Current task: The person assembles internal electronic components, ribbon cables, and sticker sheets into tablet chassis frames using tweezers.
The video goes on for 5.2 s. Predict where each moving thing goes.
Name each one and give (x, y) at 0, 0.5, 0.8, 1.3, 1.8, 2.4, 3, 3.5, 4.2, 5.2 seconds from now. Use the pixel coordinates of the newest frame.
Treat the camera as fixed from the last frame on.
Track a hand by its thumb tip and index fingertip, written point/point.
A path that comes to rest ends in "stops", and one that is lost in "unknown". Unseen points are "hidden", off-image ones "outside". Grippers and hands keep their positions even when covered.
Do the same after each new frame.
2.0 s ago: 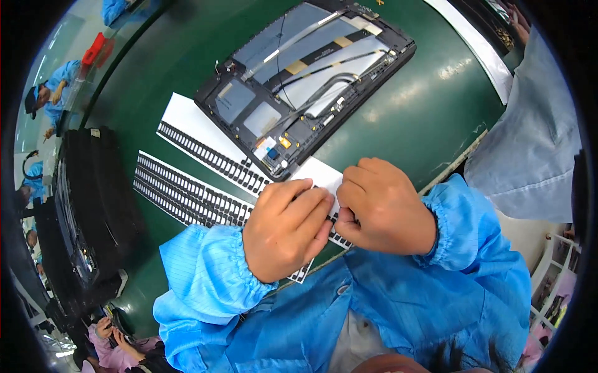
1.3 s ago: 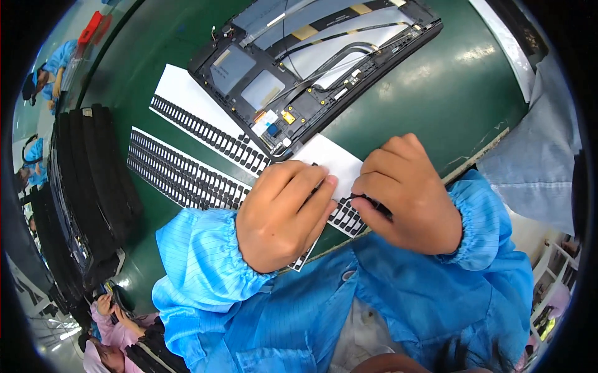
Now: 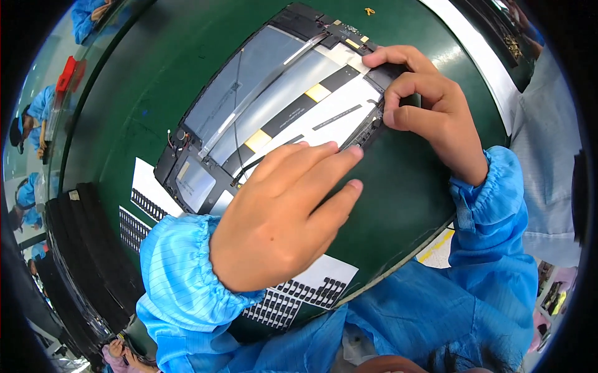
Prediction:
black tablet chassis on foam pad: (278, 110) (278, 110) (278, 110) (278, 110) (278, 110) (293, 90) (81, 229) (90, 226) (59, 166) (47, 169)
stack of black chassis and foam pads: (93, 256) (93, 256) (93, 256) (93, 256) (93, 256) (93, 256) (93, 256) (93, 256) (82, 188) (64, 193)
left hand: (325, 215)/(354, 183) (329, 179)/(354, 141) (334, 187)/(366, 145) (335, 187)/(367, 147) (319, 204)/(360, 148) (277, 202)/(204, 159) (109, 307)/(88, 322) (124, 302)/(107, 339) (88, 225)/(76, 223) (52, 217)/(53, 226)
right hand: (391, 111)/(389, 113) (397, 124)/(397, 121) (395, 119)/(395, 118) (395, 122)/(394, 111) (393, 108)/(389, 93) (387, 42)/(377, 44) (32, 177)/(40, 171) (38, 179)/(49, 180) (56, 127)/(70, 118) (53, 163)/(45, 130)

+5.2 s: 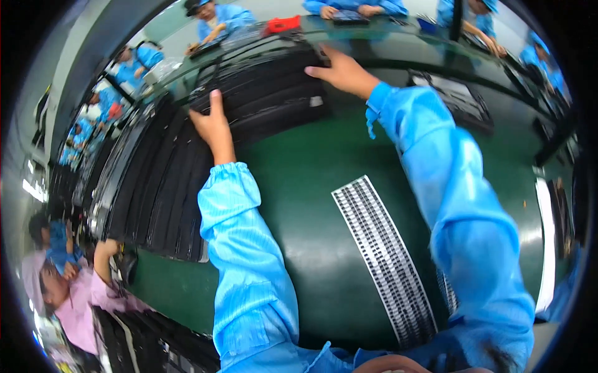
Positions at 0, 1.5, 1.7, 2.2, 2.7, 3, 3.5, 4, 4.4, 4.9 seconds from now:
black tablet chassis on foam pad: (254, 62) (228, 59) (228, 59) (228, 59) hidden hidden hidden hidden hidden hidden
stack of black chassis and foam pads: (266, 98) (248, 92) stops
black tablet chassis on foam pad: (452, 98) (399, 92) (430, 104) (457, 139) (469, 190) (482, 191) (492, 236) stops
small black sticker: hidden hidden hidden hidden (496, 312) (489, 320) (482, 316) (484, 323) (483, 318) (505, 270)
left hand: (214, 94)/(194, 100) (390, 83)/(361, 69) (448, 146)/(436, 141) (501, 236)/(496, 222) (490, 310)/(495, 306) (484, 319)/(490, 317) (476, 321)/(479, 316) (476, 330)/(481, 315) (475, 325)/(479, 314) (449, 323)/(473, 299)
right hand: (302, 71)/(310, 42) (463, 93)/(458, 99) (519, 139)/(511, 140) (546, 215)/(540, 202) (528, 222)/(524, 220) (538, 220)/(533, 217) (502, 312)/(511, 300) (485, 328)/(490, 324) (485, 323)/(492, 315) (510, 272)/(510, 270)

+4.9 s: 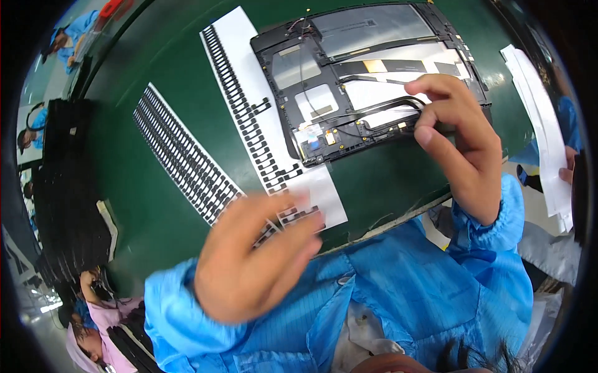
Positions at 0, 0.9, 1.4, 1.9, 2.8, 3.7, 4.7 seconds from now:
black tablet chassis on foam pad: (369, 76) (366, 77) (357, 79) stops
small black sticker: (416, 130) (402, 123) (394, 127) (391, 127) (380, 131) (373, 139) hidden
left hand: (306, 244)/(320, 205) (323, 174)/(301, 95) (324, 177)/(347, 149) (327, 178)/(355, 158) (315, 178)/(356, 150) (320, 182)/(359, 158) (275, 214)/(287, 192)
right hand: (430, 132)/(431, 129) (416, 130)/(417, 129) (406, 133)/(409, 130) (406, 132)/(408, 129) (397, 138)/(397, 126) (391, 145)/(389, 136) (301, 209)/(305, 209)

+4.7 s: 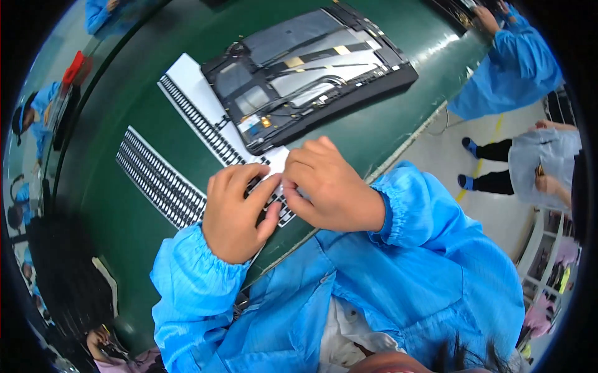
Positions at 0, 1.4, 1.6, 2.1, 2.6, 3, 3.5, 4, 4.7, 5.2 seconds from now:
black tablet chassis on foam pad: (308, 75) (308, 75) (308, 75) (308, 75) (328, 67) (169, 65) (124, 230) (110, 228) stops
black tablet chassis on foam pad: hidden hidden hidden hidden (210, 2) (210, 2) (210, 2) (204, 21) (173, 49) (302, 15)
partly used white sheet of black stickers: (224, 135) (224, 135) (224, 135) (224, 135) (224, 135) (224, 135) (224, 135) (224, 135) (224, 135) (277, 120)
small black sticker: (282, 184) (380, 67) (394, 67) (394, 67) hidden hidden hidden hidden hidden hidden
left hand: (270, 209)/(276, 180) (343, 138)/(368, 96) (350, 130)/(374, 94) (364, 128)/(372, 100) (314, 133)/(268, 86) (187, 173)/(103, 173) (167, 266)/(126, 284) (224, 336)/outside (142, 67)/(119, 81) (282, 165)/(265, 120)
right hand: (292, 192)/(296, 188) (388, 68)/(389, 65) (395, 70)/(392, 60) (397, 84)/(397, 77) (411, 60)/(408, 47) outside (95, 166)/(101, 156) (187, 16)/(187, 11) (195, 7)/(211, 4) outside

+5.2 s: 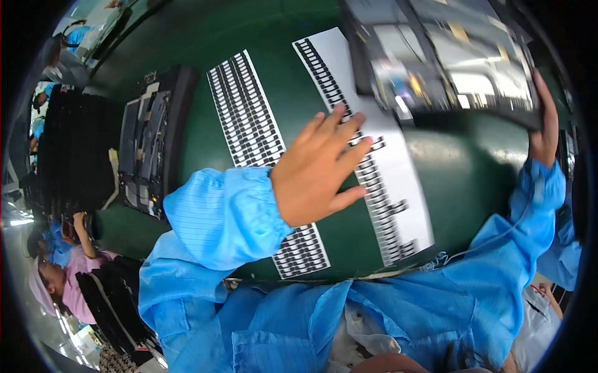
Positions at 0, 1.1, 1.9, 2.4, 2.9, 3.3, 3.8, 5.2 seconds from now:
black tablet chassis on foam pad: (444, 56) (443, 121) (443, 121) (427, 121) (423, 101) stops
partly used white sheet of black stickers: (374, 145) (352, 166) (345, 173) (387, 228) stops
small black sticker: hidden (353, 170) hidden hidden (447, 158) (449, 158) (447, 162) hidden
left hand: (353, 187)/(369, 144) (335, 192)/(349, 157) (335, 191)/(354, 124) (378, 68)/(360, 35) (384, 176)/(419, 163) (387, 177)/(423, 164) (392, 178)/(430, 165) (353, 195)/(389, 172)
right hand: (531, 86)/(528, 67) (366, 169)/(375, 167) (466, 169)/(472, 166) (410, 220)/(416, 210) (458, 166)/(462, 168) (459, 164)/(462, 165) (458, 168)/(462, 162) (407, 216)/(410, 210)

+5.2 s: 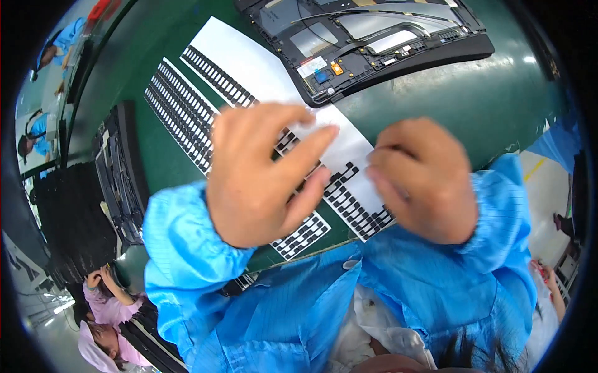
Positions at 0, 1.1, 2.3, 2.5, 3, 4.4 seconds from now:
black tablet chassis on foam pad: (364, 33) (364, 33) (364, 33) (364, 33) (365, 10) (136, 170)
small black sticker: (367, 165) (455, 41) (452, 48) hidden hidden hidden
left hand: (308, 164)/(334, 121) (404, 84)/(425, 59) (404, 90)/(448, 64) (409, 89)/(445, 65) (348, 95)/(278, 45) (120, 245)/(120, 238)
right hand: (391, 164)/(388, 155) (461, 41)/(462, 42) (464, 54)/(466, 48) (455, 47)/(460, 44) (457, 9)/(455, 1) (113, 124)/(123, 109)

